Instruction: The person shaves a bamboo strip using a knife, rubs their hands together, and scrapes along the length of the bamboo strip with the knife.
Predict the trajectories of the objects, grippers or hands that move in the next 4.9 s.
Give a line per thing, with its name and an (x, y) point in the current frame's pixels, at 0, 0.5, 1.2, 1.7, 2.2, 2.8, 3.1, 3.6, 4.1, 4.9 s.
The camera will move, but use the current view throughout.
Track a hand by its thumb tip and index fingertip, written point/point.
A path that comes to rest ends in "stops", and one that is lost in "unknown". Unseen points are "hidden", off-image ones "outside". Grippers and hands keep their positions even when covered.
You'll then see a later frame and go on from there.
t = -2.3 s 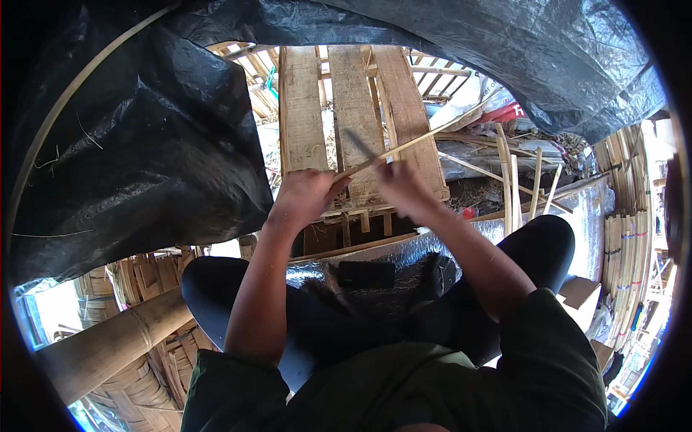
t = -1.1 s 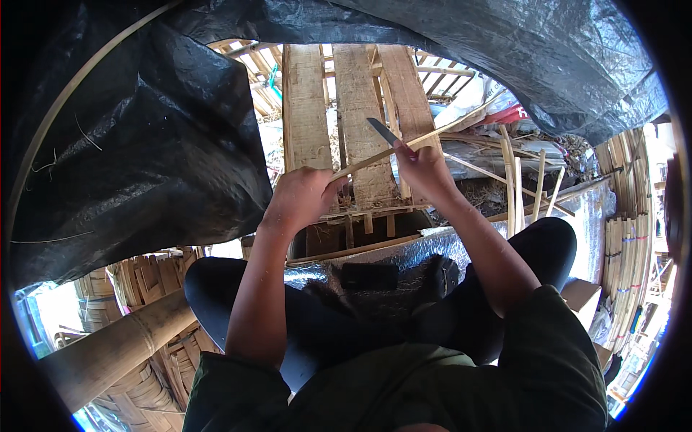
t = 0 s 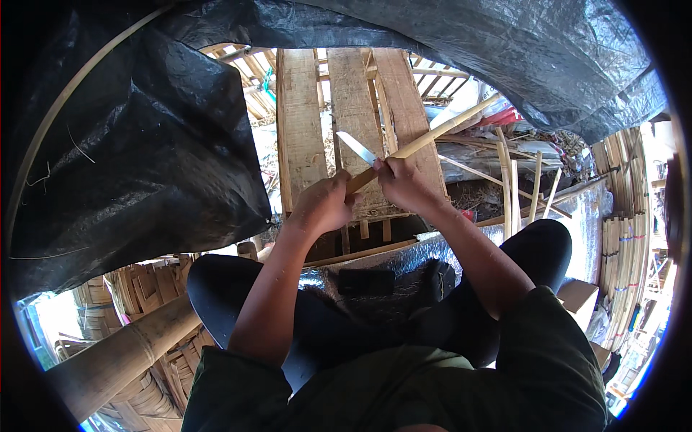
long thin bamboo strip: (411, 148) (403, 146) (393, 140) (395, 149) (403, 145) stops
knife with pink handle: (375, 162) (390, 146) (421, 134) (417, 135) (420, 135) (418, 143) (419, 142) (417, 142) (398, 149) (392, 149)
left hand: (353, 194)/(344, 188) (335, 175)/(332, 172) (326, 172)/(319, 167) (325, 193)/(317, 194) (329, 181)/(314, 183) (333, 176)/(321, 182) (336, 175)/(321, 181) (332, 176)/(319, 179) (337, 175)/(323, 180) (337, 177)/(324, 182)
right hand: (377, 159)/(383, 173) (394, 147)/(395, 164) (416, 130)/(429, 159) (405, 137)/(420, 159) (423, 131)/(421, 152) (418, 140)/(418, 161) (417, 141)/(416, 160) (417, 140)/(416, 163) (407, 141)/(410, 158) (393, 151)/(399, 167)

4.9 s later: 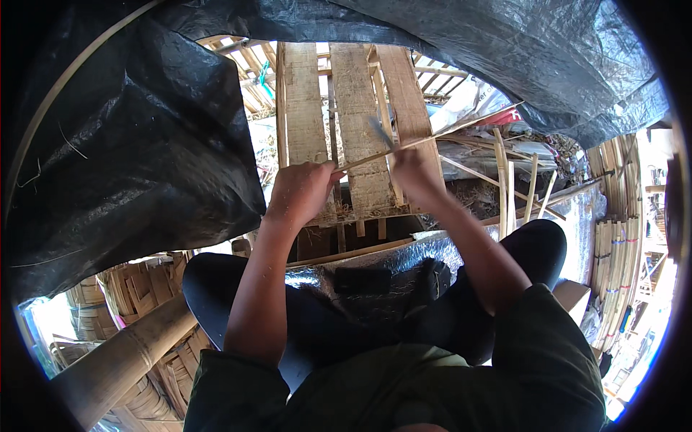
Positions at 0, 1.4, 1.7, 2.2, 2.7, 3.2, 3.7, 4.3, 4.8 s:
long thin bamboo strip: (407, 146) (412, 150) (416, 153) (421, 156) (412, 163) stops
knife with pink handle: (393, 148) (412, 147) (394, 156) (394, 157) (416, 158) (380, 177) (392, 169) (421, 158) (425, 158)
left hand: (337, 176)/(324, 180) (345, 180)/(328, 187) (346, 183)/(332, 189) (349, 184)/(338, 183) (339, 195)/(323, 196) (353, 199)/(338, 200) (353, 189)/(337, 187) (354, 189)/(340, 184) (354, 185)/(340, 157)
right hand: (394, 150)/(398, 166) (401, 152)/(402, 170) (392, 168)/(387, 171) (380, 156)/(390, 179) (409, 154)/(404, 179) (388, 177)/(386, 198) (394, 172)/(393, 192) (416, 155)/(415, 173) (413, 155)/(413, 170)

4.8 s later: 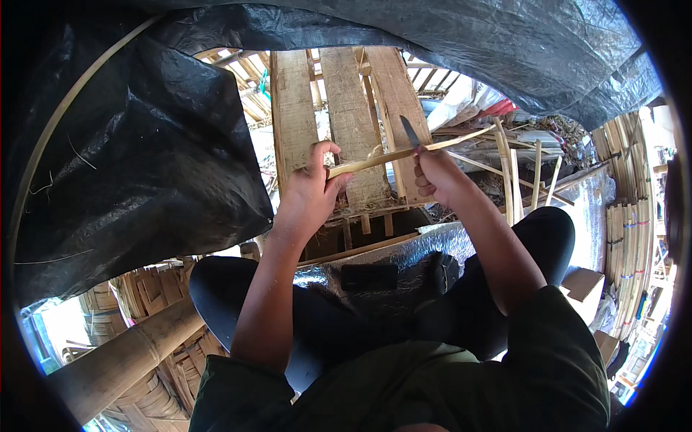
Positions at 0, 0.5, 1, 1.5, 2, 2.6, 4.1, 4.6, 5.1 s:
long thin bamboo strip: (402, 153) (406, 157) (405, 153) (408, 159) (395, 152) (408, 154) (423, 150) (417, 148) (423, 148)
knife with pink handle: (418, 148) (384, 162) (391, 164) (372, 172) (400, 156) (387, 149) (399, 159) (409, 149) (447, 93)
left hand: (348, 178)/(332, 152) (350, 182)/(335, 151) (335, 180)/(332, 145) (337, 182)/(338, 146) (320, 177)/(314, 140) (351, 179)/(342, 167) (359, 162)/(378, 156) (357, 162)/(374, 155) (370, 142)/(372, 141)
right hand: (406, 146)/(408, 161) (391, 160)/(394, 178) (387, 163)/(385, 185) (376, 167)/(379, 190) (393, 160)/(393, 179) (378, 160)/(386, 160) (410, 150)/(401, 186) (406, 148)/(401, 183) (432, 109)/(442, 128)

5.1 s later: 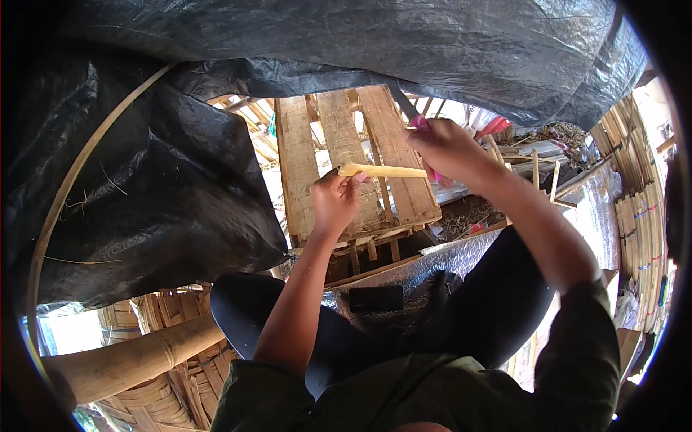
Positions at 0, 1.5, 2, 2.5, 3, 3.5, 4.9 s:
long thin bamboo strip: (409, 173) (436, 168) (419, 154) (417, 158) (429, 185) (436, 193) (345, 174)
knife with pink handle: (417, 121) (408, 127) (385, 111) (400, 116) (412, 148) (416, 153) (377, 152)
left hand: (361, 172)/(363, 171) (382, 133)/(377, 148) (372, 109)/(367, 118) (374, 110)/(375, 115) (377, 143)/(385, 151) (374, 155)/(380, 154) (195, 163)/(217, 162)
right hand: (406, 137)/(418, 153) (407, 156)/(415, 146) (388, 139)/(389, 126) (396, 142)/(403, 132) (411, 170)/(419, 165) (419, 173)/(423, 169) (384, 186)/(384, 154)

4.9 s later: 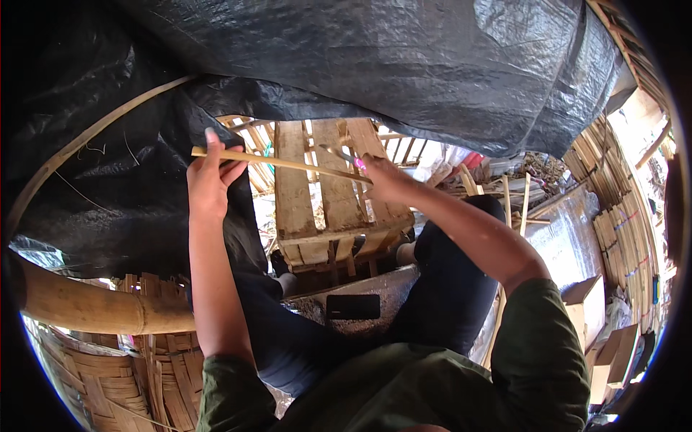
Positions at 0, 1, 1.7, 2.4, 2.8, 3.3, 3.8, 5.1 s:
long thin bamboo strip: (330, 172) (298, 175) (307, 175) (337, 173) (350, 186) (350, 192) (357, 191) (354, 181)
knife with pink handle: (358, 163) (316, 160) (374, 142) (394, 146) (407, 165) (397, 171) stops
left hand: (215, 135)/(228, 147) (238, 210)/(233, 219) (264, 212)/(259, 217) (273, 215)/(264, 219) (297, 215)/(285, 222) (298, 215)/(293, 207) (313, 218)/(312, 208) (316, 208)/(313, 206)
right hand: (363, 192)/(364, 165) (332, 170)/(328, 161) (372, 146)/(377, 153) (392, 147)/(393, 156) (402, 162)/(408, 177) (395, 167)/(403, 181) (401, 164)/(406, 172) (402, 162)/(409, 178)

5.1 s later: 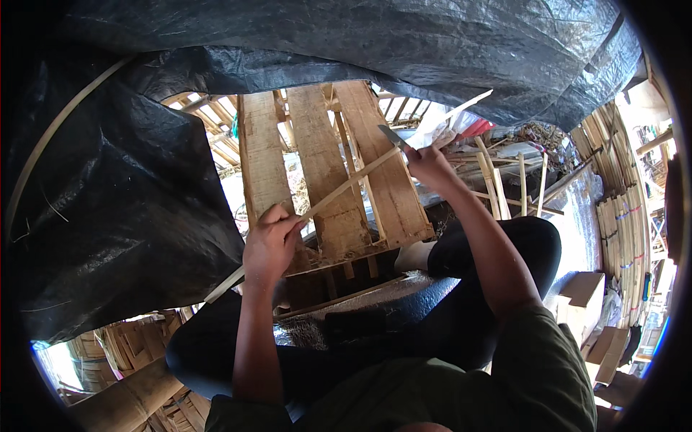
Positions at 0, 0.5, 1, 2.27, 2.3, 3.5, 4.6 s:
knife with pink handle: (407, 148) (393, 155) (388, 161) (384, 167) (380, 167) (385, 176) (381, 180)
right hand: (411, 144)/(418, 162) (398, 155)/(406, 170) (390, 160)/(401, 174) (384, 166)/(394, 188) (384, 167)/(394, 188) (392, 174)/(389, 184) (391, 171)/(393, 190)

